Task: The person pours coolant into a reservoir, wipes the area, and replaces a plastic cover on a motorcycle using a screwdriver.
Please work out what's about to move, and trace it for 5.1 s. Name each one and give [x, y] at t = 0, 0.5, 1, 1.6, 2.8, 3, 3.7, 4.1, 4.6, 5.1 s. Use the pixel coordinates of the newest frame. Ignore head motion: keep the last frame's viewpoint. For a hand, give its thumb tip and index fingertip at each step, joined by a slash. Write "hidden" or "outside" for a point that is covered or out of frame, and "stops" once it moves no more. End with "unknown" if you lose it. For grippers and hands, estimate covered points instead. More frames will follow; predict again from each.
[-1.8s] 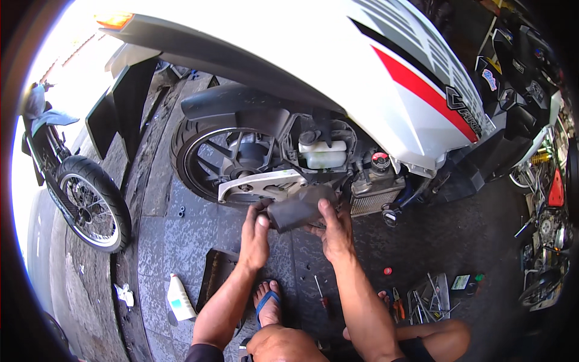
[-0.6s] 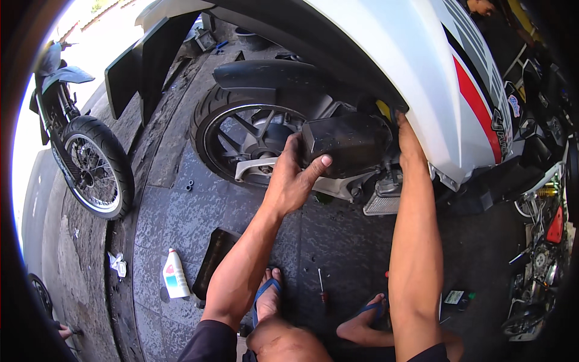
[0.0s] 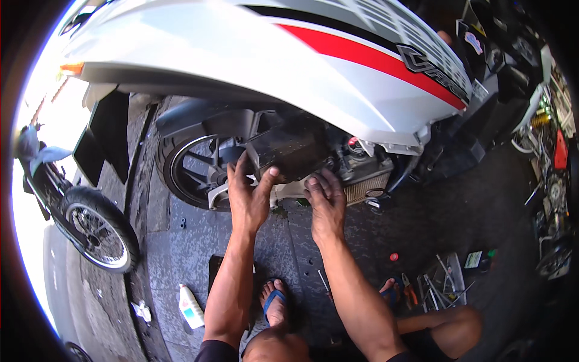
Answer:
black plastic cover: [288, 150] [291, 148] [293, 147] [292, 138] [297, 136] [293, 141] [286, 152] stops
left hand: [276, 168]/[252, 150] [277, 160]/[253, 143] [277, 150]/[248, 134] [284, 151]/[251, 135] [289, 146]/[253, 130] [283, 143]/[248, 129] [278, 138]/[241, 120] [280, 145]/[251, 122] [277, 144]/[255, 133] [277, 143]/[243, 131]
right hand: [311, 179]/[319, 170] [304, 172]/[309, 165] [306, 177]/[315, 168] [309, 120]/[320, 106] [330, 109]/[337, 98] [308, 169]/[326, 148] [293, 167]/[313, 158] [295, 167]/[317, 157] [297, 166]/[316, 156] [303, 164]/[318, 160]

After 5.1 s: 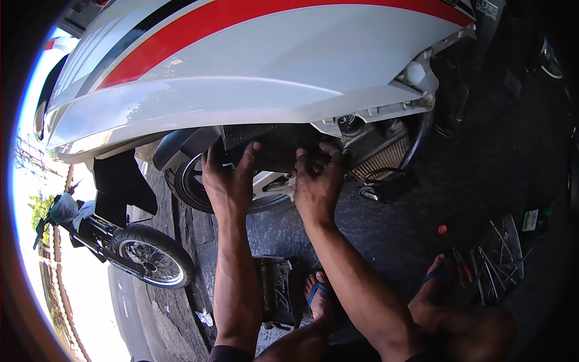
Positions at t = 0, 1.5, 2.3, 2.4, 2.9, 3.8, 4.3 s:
black plastic cover: [273, 148] [297, 129] [282, 129] [282, 130] [282, 130] [280, 124] [283, 125]
left hand: [256, 144]/[225, 141] [283, 160]/[251, 153] [280, 157]/[250, 146] [271, 157]/[257, 147] [262, 163]/[282, 157] [260, 152]/[270, 140] [265, 151]/[275, 136]
right hand: [299, 153]/[318, 142] [285, 151]/[296, 95] [257, 158]/[256, 107] [254, 149]/[258, 105] [246, 150]/[251, 103] [225, 131]/[246, 102] [227, 132]/[245, 98]

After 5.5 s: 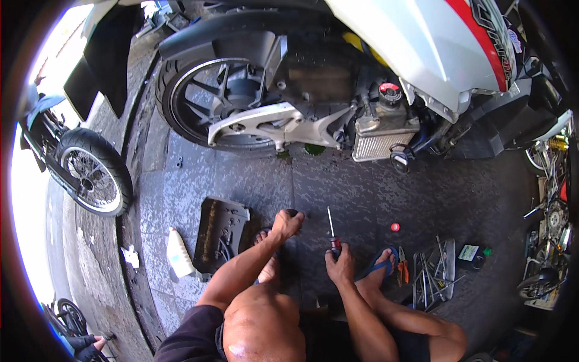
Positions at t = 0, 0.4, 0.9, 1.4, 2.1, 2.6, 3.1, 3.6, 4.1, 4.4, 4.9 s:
red and black handled screwdriver: [334, 239] [317, 226] [314, 220] [278, 153] [248, 145] [247, 144] [277, 142] [282, 143] [277, 143] [282, 141] [286, 143]
small screw: hidden [296, 180] [299, 159] [289, 88] [289, 87] [289, 88] [287, 91] [282, 89] hidden hidden hidden
left hand: [299, 217]/[299, 219] [287, 178]/[298, 183] [296, 155]/[307, 166] [280, 90]/[301, 95] [291, 95]/[302, 106] [296, 95]/[300, 108] [291, 99]/[292, 115] [282, 91]/[280, 83] [294, 90]/[288, 87] [292, 90]/[286, 90] [285, 97]/[281, 95]
right hand: [328, 251]/[337, 245] [317, 243]/[326, 227] [318, 236]/[332, 213] [294, 183]/[315, 152] [286, 161]/[292, 148] [297, 168]/[295, 162] [311, 157]/[280, 150] [304, 156]/[280, 152] [277, 171]/[311, 140] [288, 151]/[283, 140] [276, 162]/[292, 141]

